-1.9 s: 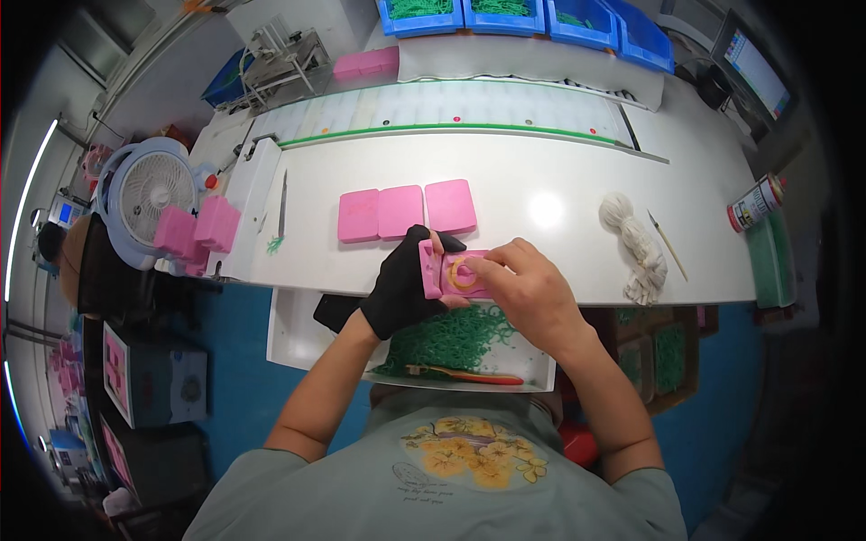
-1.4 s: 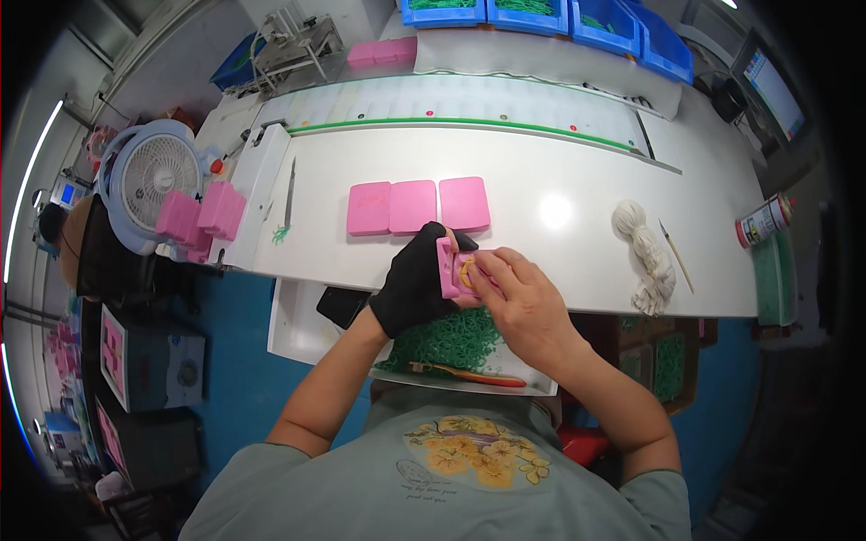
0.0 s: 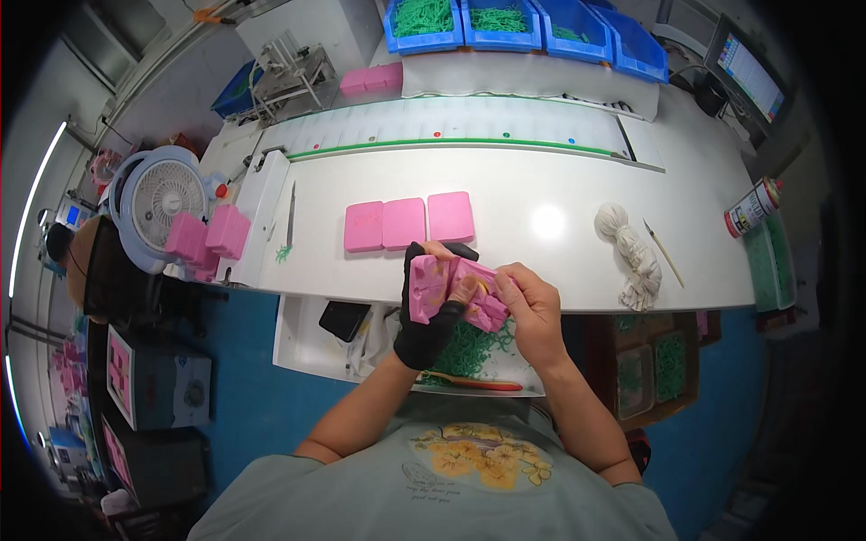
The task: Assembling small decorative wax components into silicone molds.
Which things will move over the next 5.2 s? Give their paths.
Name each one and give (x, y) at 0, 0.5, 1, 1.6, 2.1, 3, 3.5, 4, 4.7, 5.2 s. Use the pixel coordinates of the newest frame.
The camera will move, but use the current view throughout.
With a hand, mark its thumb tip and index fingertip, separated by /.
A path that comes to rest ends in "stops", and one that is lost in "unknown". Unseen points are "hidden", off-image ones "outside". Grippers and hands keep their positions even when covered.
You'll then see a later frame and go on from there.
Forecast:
pink silicone mold: (457, 291) (480, 288) (472, 286) (479, 283) (480, 288) (503, 288) (483, 275) (472, 271) (495, 276) (497, 297)
white knotted cloth powder pouch: (628, 254) (628, 254) (628, 254) (628, 254) (628, 254) (628, 254) (612, 253) (512, 285) (606, 267) (606, 267)
left hand: (473, 280)/(455, 259) (482, 273)/(462, 258) (481, 279)/(455, 257) (489, 271)/(461, 258) (492, 280)/(463, 263) (511, 315)/(501, 258) (489, 305)/(462, 251) (487, 304)/(460, 249) (515, 307)/(475, 265) (515, 336)/(475, 281)
right hand: (498, 278)/(487, 285) (498, 284)/(499, 274) (493, 297)/(498, 268) (500, 292)/(505, 271) (507, 280)/(499, 275) (515, 264)/(516, 266) (613, 265)/(617, 235) (545, 301)/(522, 276) (504, 293)/(518, 271) (514, 301)/(512, 288)

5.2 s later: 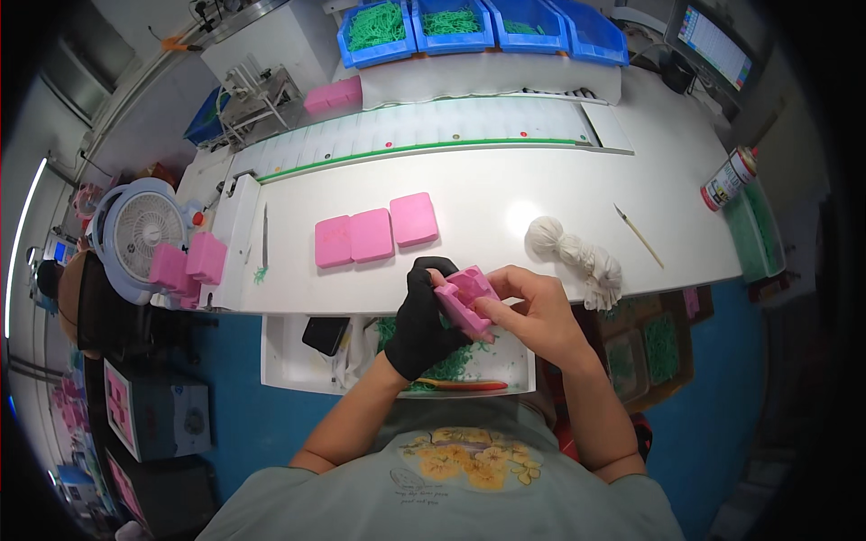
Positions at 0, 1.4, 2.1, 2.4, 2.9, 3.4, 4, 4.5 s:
pink silicone mold: (467, 299) (458, 304) (458, 296) (461, 303) (463, 302) (463, 308) (454, 266) (491, 240)
white knotted cloth powder pouch: (576, 257) (576, 257) (576, 257) (576, 257) (576, 257) (576, 257) (576, 257) (591, 239)
left hand: (490, 336)/(444, 285) (451, 300)/(454, 286) (445, 300)/(444, 290) (459, 307)/(455, 291) (470, 318)/(460, 296) (464, 309)/(461, 294) (453, 291)/(446, 253) (479, 286)/(494, 229)
right hand: (482, 301)/(481, 289) (469, 314)/(477, 285) (470, 308)/(492, 289) (469, 317)/(478, 291) (480, 309)/(485, 283) (484, 307)/(487, 278) (503, 245)/(505, 217) (594, 262)/(597, 233)

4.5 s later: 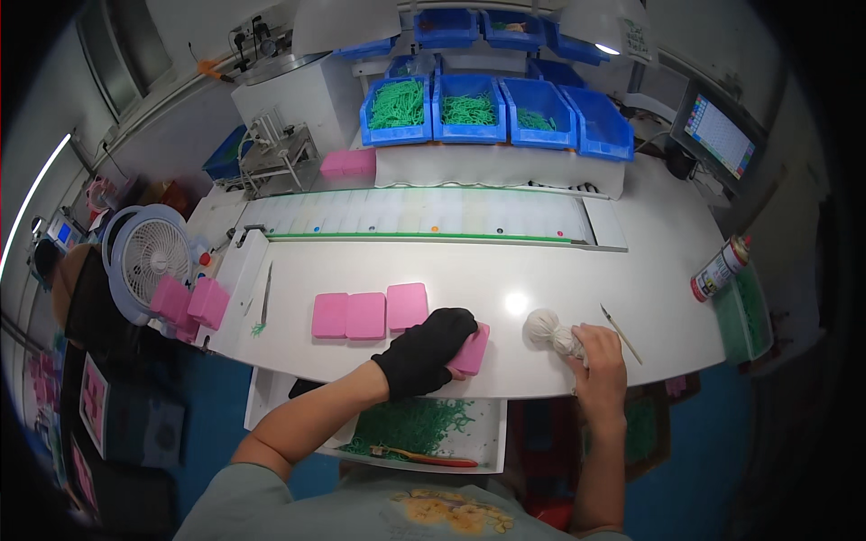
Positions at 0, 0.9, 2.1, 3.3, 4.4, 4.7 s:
pink silicone mold: (470, 349) (437, 199) (340, 222) (340, 222) hidden hidden
pink silicone mold: (407, 306) (407, 306) (427, 351) (467, 372) (437, 396) (431, 407)
left hand: (459, 375)/(479, 324) (434, 226)/(433, 191) (440, 387)/(435, 320) (459, 381)/(459, 358) (437, 414)/(430, 371) (425, 422)/(424, 390)
right hand: (572, 358)/(578, 333) (511, 364)/(512, 357) (490, 365)/(485, 359) (465, 373)/(462, 365) (456, 392)/(455, 396) (446, 401)/(444, 401)

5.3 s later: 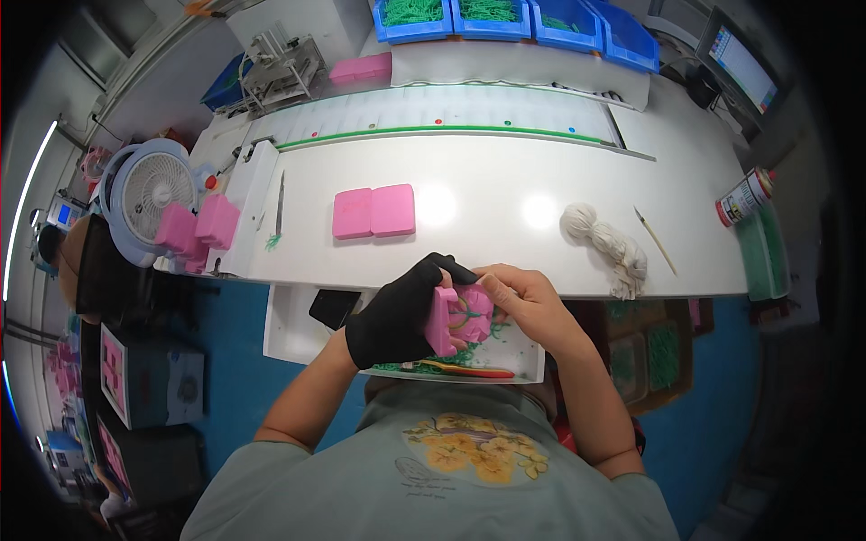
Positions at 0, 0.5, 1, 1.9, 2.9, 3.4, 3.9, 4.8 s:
pink silicone mold: (459, 318) (468, 319) (453, 315) (450, 287) (444, 252) (457, 219) (475, 222) (470, 232)
white knotted cloth powder pouch: (605, 245) (605, 245) (605, 245) (605, 245) (605, 245) (596, 216) (534, 224) (635, 243)
pink loop-shaped mold insert: hidden (472, 322) (466, 328) (464, 284) (532, 228) (533, 239) (533, 239) (538, 230)
green wax ring: (464, 321) (469, 321) (462, 327) (460, 282) (537, 224) stops
left hand: (462, 346)/(453, 292) (453, 341)/(462, 276) (411, 330)/(465, 280) (426, 317)/(451, 253) (390, 256)/(441, 219) (415, 209)/(449, 185) (475, 231)/(462, 189) (515, 249)/(501, 224)
right hand: (486, 283)/(476, 292) (497, 306)/(491, 310) (489, 315)/(489, 306) (472, 295)/(495, 267) (550, 227)/(556, 212) (596, 255)/(608, 222) (557, 254)/(555, 221) (566, 251)/(569, 240)

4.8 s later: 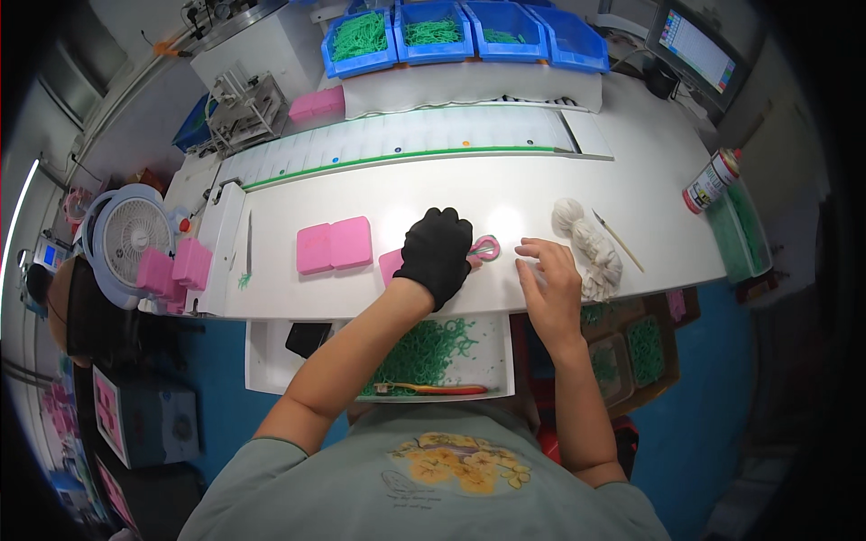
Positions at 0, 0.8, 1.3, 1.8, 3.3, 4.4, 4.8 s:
pink loop-shaped mold insert: (484, 249) (476, 234) (475, 243) (472, 247) (473, 268) (493, 253) (493, 253)
green wax ring: (489, 248) (479, 229) (480, 239) (475, 243) (480, 263) (520, 248) (492, 260)
left hand: (474, 267)/(457, 245) (470, 256)/(466, 258) (473, 263)/(475, 274) (474, 266)/(479, 268) (459, 286)/(462, 294) (496, 238)/(495, 231) (493, 253)/(495, 254)
right hand: (522, 265)/(524, 253) (478, 262)/(490, 235) (484, 264)/(491, 251) (489, 262)/(492, 251) (501, 269)/(501, 261) (537, 263)/(527, 259) (503, 277)/(495, 267)

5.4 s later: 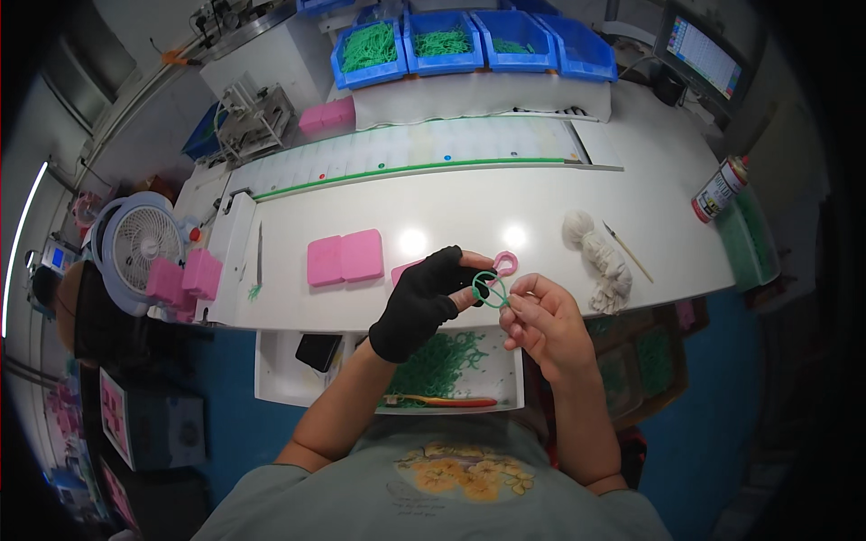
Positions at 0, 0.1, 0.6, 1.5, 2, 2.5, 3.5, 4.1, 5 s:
green wax ring: (490, 289) (485, 291) (481, 283) (473, 295) (466, 297) (471, 296) (524, 379) (459, 309) (454, 310)
left hand: (478, 289)/(486, 264) (480, 299)/(487, 271) (468, 292)/(475, 295) (460, 295)/(467, 304) (467, 304)/(470, 294) (462, 302)/(463, 293) (395, 290)/(438, 334) (446, 310)/(447, 295) (451, 316)/(445, 295)
right hand: (515, 296)/(510, 290) (512, 297)/(506, 293) (490, 298)/(489, 299) (482, 309)/(493, 310) (480, 309)/(489, 311) (482, 309)/(490, 313) (524, 393)/(533, 384) (472, 319)/(474, 319) (467, 318)/(471, 311)

